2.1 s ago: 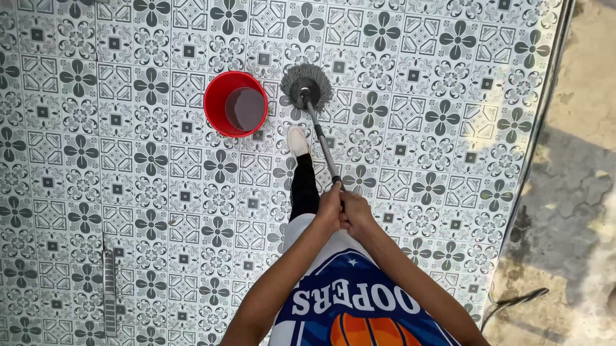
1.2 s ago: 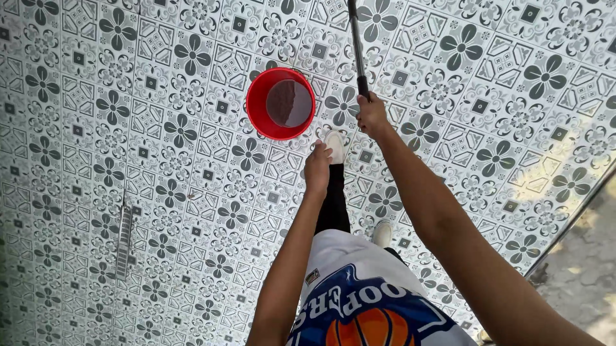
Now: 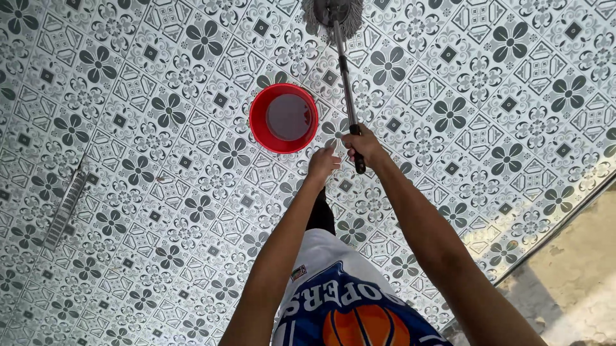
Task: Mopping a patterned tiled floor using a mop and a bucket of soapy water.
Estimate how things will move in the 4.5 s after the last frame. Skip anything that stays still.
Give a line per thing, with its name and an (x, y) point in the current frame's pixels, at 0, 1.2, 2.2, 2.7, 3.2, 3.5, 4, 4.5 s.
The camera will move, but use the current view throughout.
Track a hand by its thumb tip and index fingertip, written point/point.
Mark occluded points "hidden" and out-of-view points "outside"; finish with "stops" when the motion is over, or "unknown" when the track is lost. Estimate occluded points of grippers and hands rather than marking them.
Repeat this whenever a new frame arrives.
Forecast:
grey spin mop with metal handle: (344, 65) (344, 186) (282, 55) outside (268, 36) (303, 118) (258, 45) (255, 24)
left hand: (330, 146)/(333, 152) (351, 229)/(361, 228) (311, 118)/(307, 117) (250, 85)/(254, 91) (309, 168)/(318, 164) (353, 172)/(338, 167) (312, 90)/(295, 98) (306, 181)/(308, 178)
right hand: (343, 137)/(349, 129) (364, 238)/(366, 221) (322, 125)/(327, 118) (273, 54)/(279, 53) (312, 92)/(316, 85) (334, 156)/(339, 148) (298, 84)/(305, 87) (301, 68)/(306, 67)

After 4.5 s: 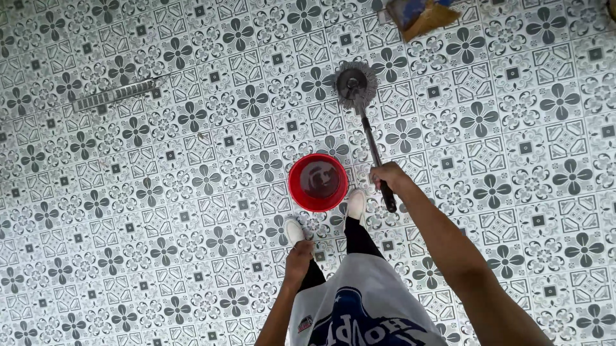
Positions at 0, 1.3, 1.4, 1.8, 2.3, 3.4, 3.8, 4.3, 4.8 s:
grey spin mop with metal handle: (367, 128) (331, 304) (330, 308) (325, 288) (336, 259) (343, 234) (358, 258) (336, 202) (341, 198)
left hand: (310, 246)/(312, 243) (334, 265)/(333, 275) (334, 270)/(333, 277) (328, 251)/(328, 254) (331, 244)/(327, 246) (303, 161)/(312, 163) (314, 178)/(321, 184) (303, 170)/(311, 172) (322, 169)/(327, 176)
right hand: (370, 175)/(374, 178) outside outside outside (319, 221)/(329, 233) (351, 264)/(353, 278) (347, 227)/(340, 233) (336, 209)/(345, 218) (338, 204)/(345, 210)

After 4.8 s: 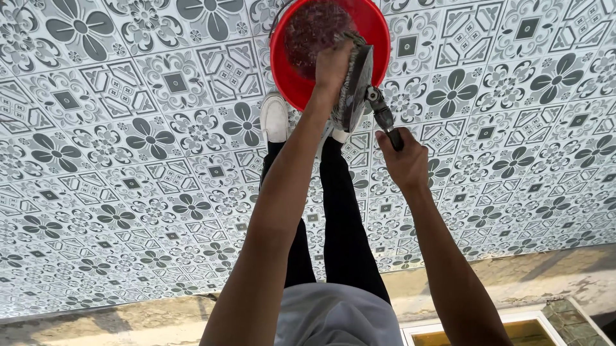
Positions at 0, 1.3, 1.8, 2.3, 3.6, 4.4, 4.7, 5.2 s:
grey spin mop with metal handle: (384, 117) (389, 115) (380, 110) (384, 116) (396, 104) (392, 112) (395, 127) (398, 113)
left hand: (349, 44)/(354, 61) (337, 31)/(341, 22) (332, 46)/(340, 61) (347, 32)/(349, 43) (332, 51)/(332, 48) (333, 48)/(340, 56) (326, 21)/(334, 20) (338, 54)/(349, 70)
right hand: (380, 135)/(389, 144) (381, 133)/(392, 133) (374, 128)/(383, 135) (377, 132)/(391, 132) (385, 118)/(392, 129) (384, 132)/(392, 136) (387, 150)/(397, 150) (392, 135)/(399, 129)

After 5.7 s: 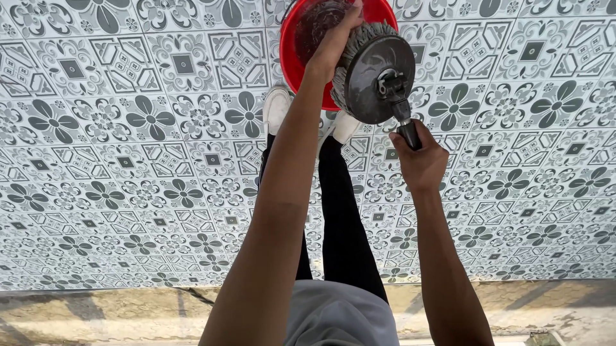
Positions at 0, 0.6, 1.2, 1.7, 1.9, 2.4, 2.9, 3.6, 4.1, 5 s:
grey spin mop with metal handle: (402, 113) (405, 98) (399, 127) (402, 284) (440, 336) (145, 151) outside hidden hidden hidden
left hand: (355, 10)/(366, 21) (349, 42)/(360, 55) (350, 83)/(331, 76) (357, 106)/(357, 112) outside/(300, 1) outside outside unknown
right hand: (394, 135)/(403, 131) (393, 117)/(399, 120) (390, 147)/(417, 112) outside/(444, 317) outside (240, 273)/(258, 213) unknown

